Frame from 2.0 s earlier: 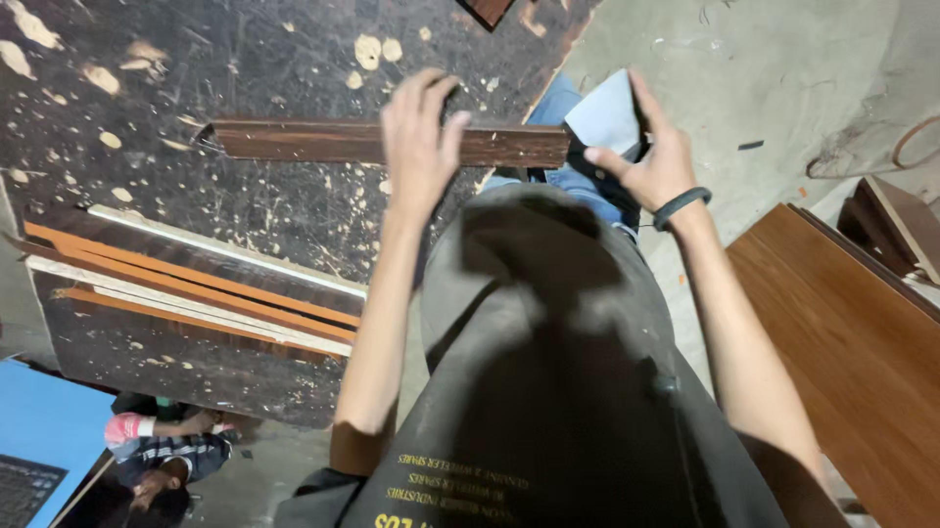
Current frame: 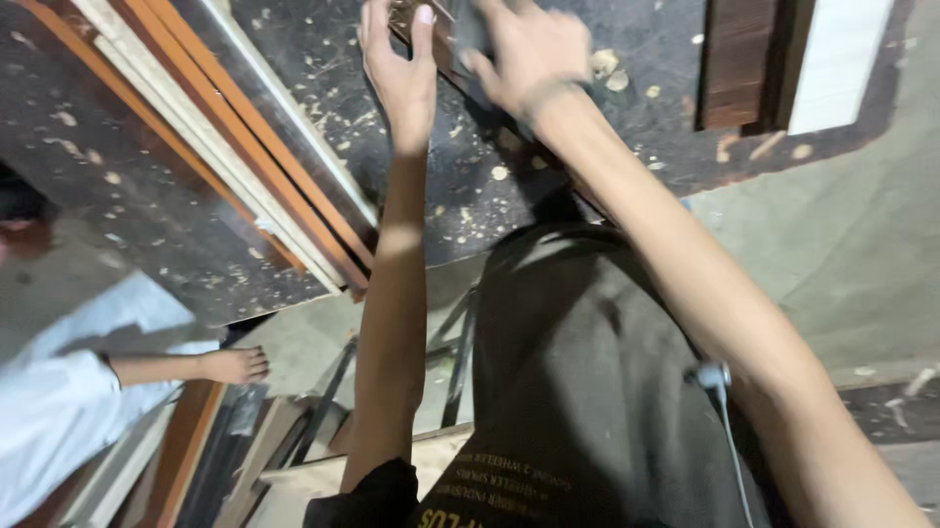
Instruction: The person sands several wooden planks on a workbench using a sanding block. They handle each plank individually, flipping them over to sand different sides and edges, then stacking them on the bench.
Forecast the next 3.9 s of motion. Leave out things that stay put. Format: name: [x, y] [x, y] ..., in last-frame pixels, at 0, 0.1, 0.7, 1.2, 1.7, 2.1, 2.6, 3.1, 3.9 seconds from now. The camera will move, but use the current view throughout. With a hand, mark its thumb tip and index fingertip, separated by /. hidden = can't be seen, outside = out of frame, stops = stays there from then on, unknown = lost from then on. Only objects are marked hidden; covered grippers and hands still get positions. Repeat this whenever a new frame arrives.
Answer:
black-handled metal scraper: [467, 51] [576, 76] [846, 266] [857, 333] [760, 276] [752, 264] [743, 265] [820, 225] [872, 303]
dark brown wood-grain plank: [492, 106] [503, 77] [604, 27] [781, 104] [684, 123] [680, 123] [677, 123] [704, 127] [713, 129]
left hand: [426, 11]/outside outside outside [743, 152]/[812, 162] [669, 200]/[740, 125] [658, 194]/[734, 139] [655, 195]/[731, 144] [697, 216]/[741, 142] [871, 268]/[854, 244]
right hand: [464, 52]/outside [535, 94]/[600, 2] [883, 242]/[842, 270] [939, 327]/[884, 300] [797, 268]/[744, 285] [783, 254]/[740, 270] [778, 258]/[726, 276] [801, 236]/[838, 227] [818, 300]/[920, 294]

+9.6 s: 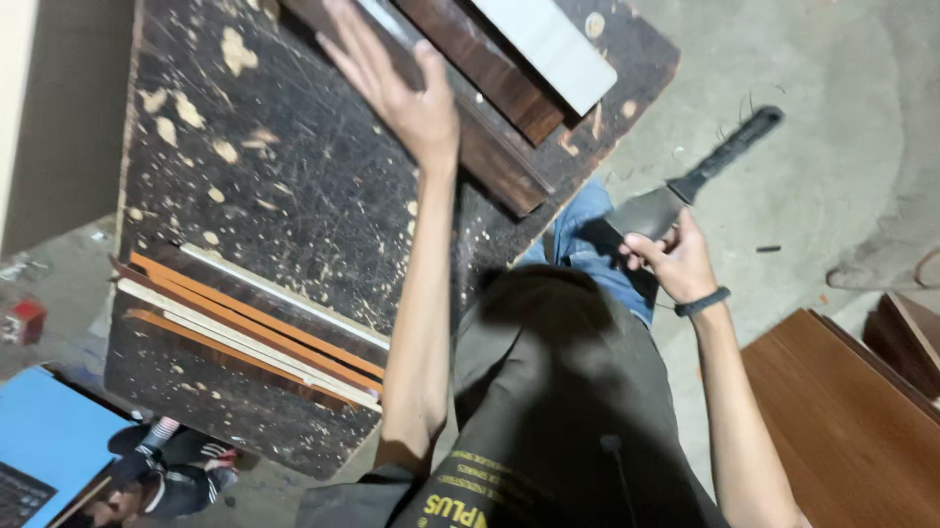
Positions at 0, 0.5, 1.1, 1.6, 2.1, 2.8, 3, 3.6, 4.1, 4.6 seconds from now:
black-handled metal scraper: [679, 194] [727, 173] [683, 207] [557, 230] [535, 234] [532, 227] [533, 225] [518, 239] [598, 229] [773, 251]
dark brown wood-grain plank: [423, 91] [341, 135] [226, 197] stops
reddish-brown cross-grain plank: hidden hidden [186, 427] [186, 427] [186, 427] [186, 427] [186, 427] [103, 396] [90, 453] [676, 348]
brown plank with orange edging: [264, 308] [264, 308] [264, 308] [264, 308] [268, 276] [357, 272] stops
black plank with orange edging: [257, 326] [257, 326] [257, 326] [257, 326] [260, 298] [284, 291] stops
right hand: [629, 239]/[642, 215] [667, 216]/[688, 193] [664, 260]/[686, 252] [584, 263]/[584, 239] [566, 257]/[571, 228] [569, 251]/[573, 236] [568, 248]/[575, 227] [548, 261]/[559, 237] [648, 210]/[612, 222] [833, 221]/[748, 213]

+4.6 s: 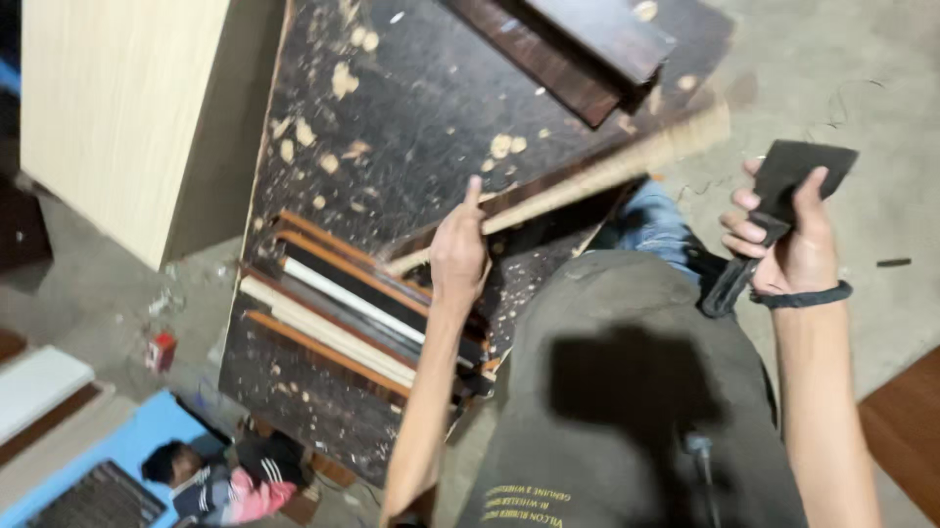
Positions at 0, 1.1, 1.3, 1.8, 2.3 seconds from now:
black-handled metal scraper: [775, 205] [724, 221] [713, 236] [799, 163] [650, 141]
reddish-brown cross-grain plank: [558, 188] [720, 64] [708, 76] [586, 185] [472, 240]
left hand: [468, 222]/[471, 196] [624, 169]/[594, 131] [627, 171]/[602, 128] [678, 213]/[668, 184] [642, 209]/[640, 188]
right hand: [829, 166]/[746, 173] [734, 196]/[724, 243] [723, 200]/[707, 241] [780, 179]/[811, 151] [688, 186]/[688, 179]

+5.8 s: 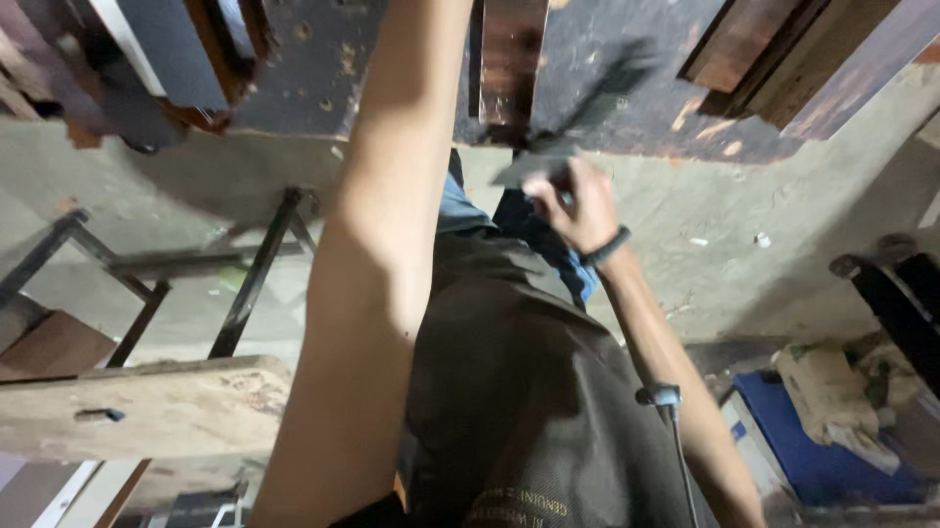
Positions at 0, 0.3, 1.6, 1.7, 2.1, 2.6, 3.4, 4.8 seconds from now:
black-handled metal scraper: [543, 158] [735, 166] hidden hidden [715, 332] [641, 358] [649, 330] [688, 303]
reddish-brown cross-grain plank: hidden hidden outside outside outside outside [683, 192] [719, 207]
right hand: [525, 176]/[546, 166] [713, 197]/[747, 191] unknown

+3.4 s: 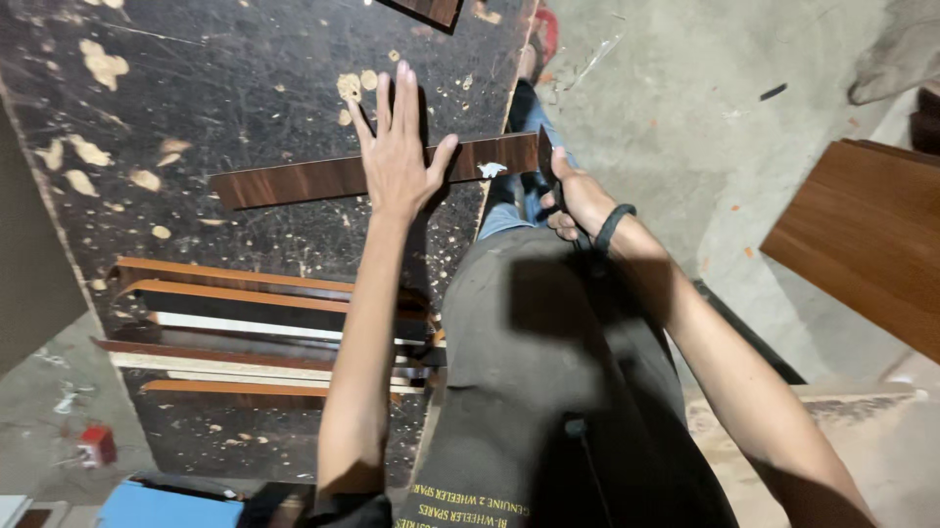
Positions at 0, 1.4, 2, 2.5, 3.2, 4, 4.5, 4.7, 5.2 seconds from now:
black-handled metal scraper: [551, 170] [533, 112] [524, 108] [533, 115] [546, 127] [465, 151] [259, 138] [238, 174] [520, 93]
reddish-brown cross-grain plank: [376, 173] [363, 167] [368, 160] [345, 166] [342, 161] [319, 177] [275, 216] [278, 192] [333, 150]
left hand: [459, 138]/[411, 74] [478, 172]/[479, 158] [375, 179]/[380, 177] [569, 168]/[577, 109] [355, 92]/[326, 75] [198, 189]/[189, 186] [197, 198]/[191, 183] [185, 183]/[180, 184] [150, 155]/[155, 160]
right hand: [563, 147]/[545, 177] [512, 150]/[553, 85] [515, 146]/[549, 79] [537, 129]/[539, 93] [529, 162]/[553, 84] [443, 172]/[427, 136] [200, 190]/[190, 172] [260, 207]/[209, 138] [489, 110]/[519, 64]

